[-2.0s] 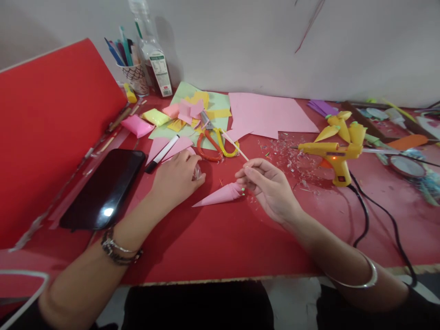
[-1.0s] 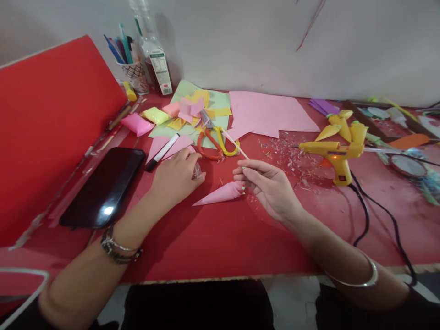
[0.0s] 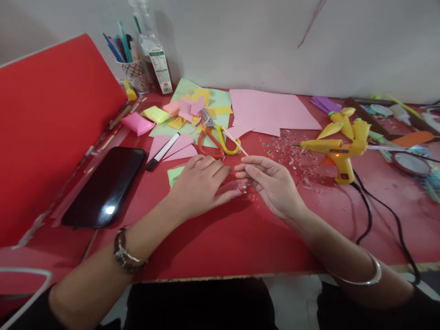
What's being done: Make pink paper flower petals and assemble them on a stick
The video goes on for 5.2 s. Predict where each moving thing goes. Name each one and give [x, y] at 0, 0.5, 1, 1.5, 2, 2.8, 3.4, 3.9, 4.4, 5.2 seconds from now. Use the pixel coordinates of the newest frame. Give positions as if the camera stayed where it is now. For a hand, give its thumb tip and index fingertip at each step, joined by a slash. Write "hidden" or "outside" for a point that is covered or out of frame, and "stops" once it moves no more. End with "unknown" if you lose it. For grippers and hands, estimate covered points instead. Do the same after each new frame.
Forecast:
pink rolled paper flower with green stamens: [228, 188] [232, 188] [221, 166] [217, 168] [219, 170] [220, 172] [224, 169] [223, 167] [225, 168] [228, 169]
left hand: [236, 190]/[225, 176] [234, 194]/[228, 184] [223, 170]/[226, 151] [215, 160]/[223, 165] [216, 157]/[224, 177] [234, 180]/[228, 161] [222, 165]/[228, 155] [222, 170]/[229, 152] [217, 171]/[227, 149] [228, 183]/[232, 150]
right hand: [245, 168]/[244, 162] [256, 158]/[252, 163] [262, 157]/[262, 150] [259, 160]/[257, 155] [256, 162]/[258, 162] [255, 163]/[258, 163] [254, 165]/[255, 166] [252, 167]/[249, 163] [251, 169]/[253, 165] [243, 180]/[237, 181]

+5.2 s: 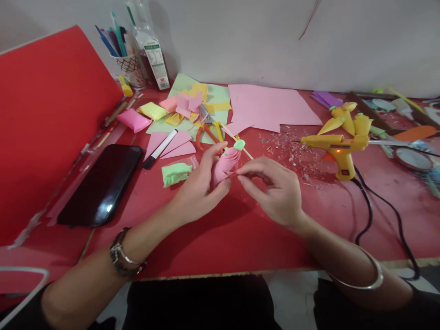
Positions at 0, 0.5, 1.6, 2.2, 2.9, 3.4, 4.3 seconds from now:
pink rolled paper flower with green stamens: [226, 166] [231, 172] [231, 172] [227, 171] [224, 169] [225, 171] [225, 178]
left hand: [227, 180]/[230, 146] [228, 183]/[235, 150] [227, 184]/[233, 144] [225, 183]/[229, 142] [233, 180]/[231, 174] [238, 182]/[237, 183] [239, 198]/[239, 187]
right hand: [242, 177]/[236, 178] [238, 178]/[237, 180] [236, 181]/[234, 185] [239, 180]/[231, 181] [243, 179]/[232, 177] [244, 178]/[233, 179] [235, 184]/[231, 186]

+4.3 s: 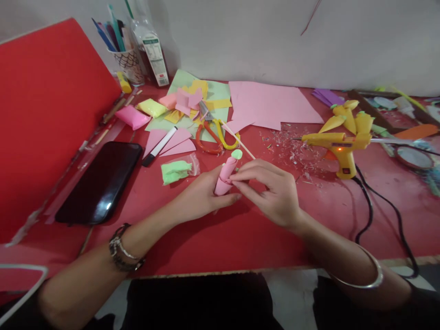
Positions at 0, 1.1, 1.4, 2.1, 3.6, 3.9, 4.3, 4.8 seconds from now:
pink rolled paper flower with green stamens: [225, 176] [223, 173] [222, 172] [228, 166] [231, 170] [238, 181] [242, 187] [246, 189]
left hand: [239, 196]/[239, 185] [234, 185]/[228, 187] [233, 184]/[225, 188] [231, 180]/[232, 174] [236, 183]/[234, 176] [243, 198]/[231, 182] [245, 199]/[235, 183] [241, 194]/[242, 173]
right hand: [236, 182]/[231, 184] [239, 180]/[228, 183] [241, 179]/[229, 181] [244, 175]/[235, 175] [250, 167]/[246, 164] [251, 166]/[248, 164] [248, 166]/[246, 165] [247, 167]/[245, 164]

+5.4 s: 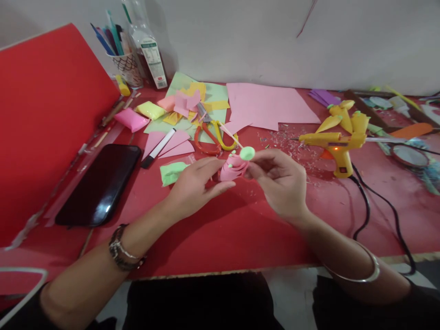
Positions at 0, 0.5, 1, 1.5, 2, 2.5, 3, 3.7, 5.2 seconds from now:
pink rolled paper flower with green stamens: [233, 169] [232, 165] [232, 168] [232, 168] [233, 170] [233, 169] [234, 168] [225, 176] [406, 114]
left hand: [237, 182]/[228, 172] [233, 181]/[230, 175] [230, 182]/[227, 174] [233, 182]/[230, 177] [234, 185]/[226, 180] [233, 183]/[226, 176] [233, 183]/[228, 173] [230, 181]/[240, 167] [239, 196]/[243, 194]
right hand: [248, 166]/[246, 163] [253, 164]/[251, 156] [250, 164]/[245, 163] [251, 164]/[241, 161] [251, 164]/[246, 164] [251, 164]/[246, 164] [256, 164]/[251, 163] [231, 181]/[225, 175] [377, 133]/[395, 145]

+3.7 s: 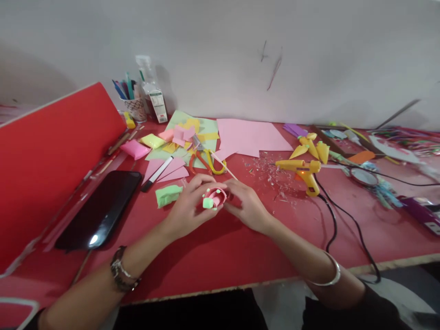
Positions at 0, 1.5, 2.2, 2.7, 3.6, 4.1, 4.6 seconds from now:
pink rolled paper flower with green stamens: [215, 197] [345, 147] [316, 150] [319, 152] stops
left hand: [218, 201]/[225, 189] [227, 214]/[230, 213] [228, 217]/[231, 218] [215, 216]/[223, 224] [194, 196]/[198, 180] [168, 196]/[175, 186] [162, 191]/[168, 184]
right hand: [219, 201]/[215, 196] [332, 160]/[345, 169] [312, 157]/[310, 155] [372, 140]/[353, 150] [240, 183]/[234, 189] [211, 156]/[213, 150] [235, 150]/[237, 146]

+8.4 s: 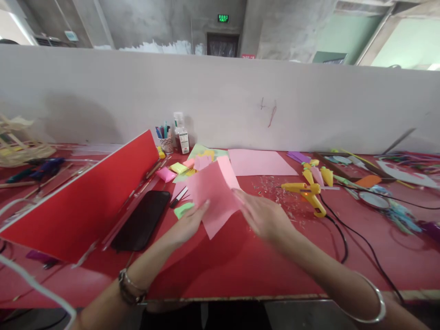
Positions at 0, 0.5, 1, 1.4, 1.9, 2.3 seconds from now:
pink paper sheet: [214, 192] [223, 206] [229, 216] [230, 216] [234, 212] [238, 209]
left hand: [212, 201]/[217, 203] [219, 206]/[221, 205] [228, 228]/[233, 217] [235, 235]/[239, 250] [236, 234]/[233, 249] [232, 234]/[231, 246]
right hand: [246, 207]/[232, 192] [234, 210]/[241, 190] [229, 215]/[229, 198] [233, 211]/[236, 199] [236, 210]/[237, 200] [239, 210]/[243, 197]

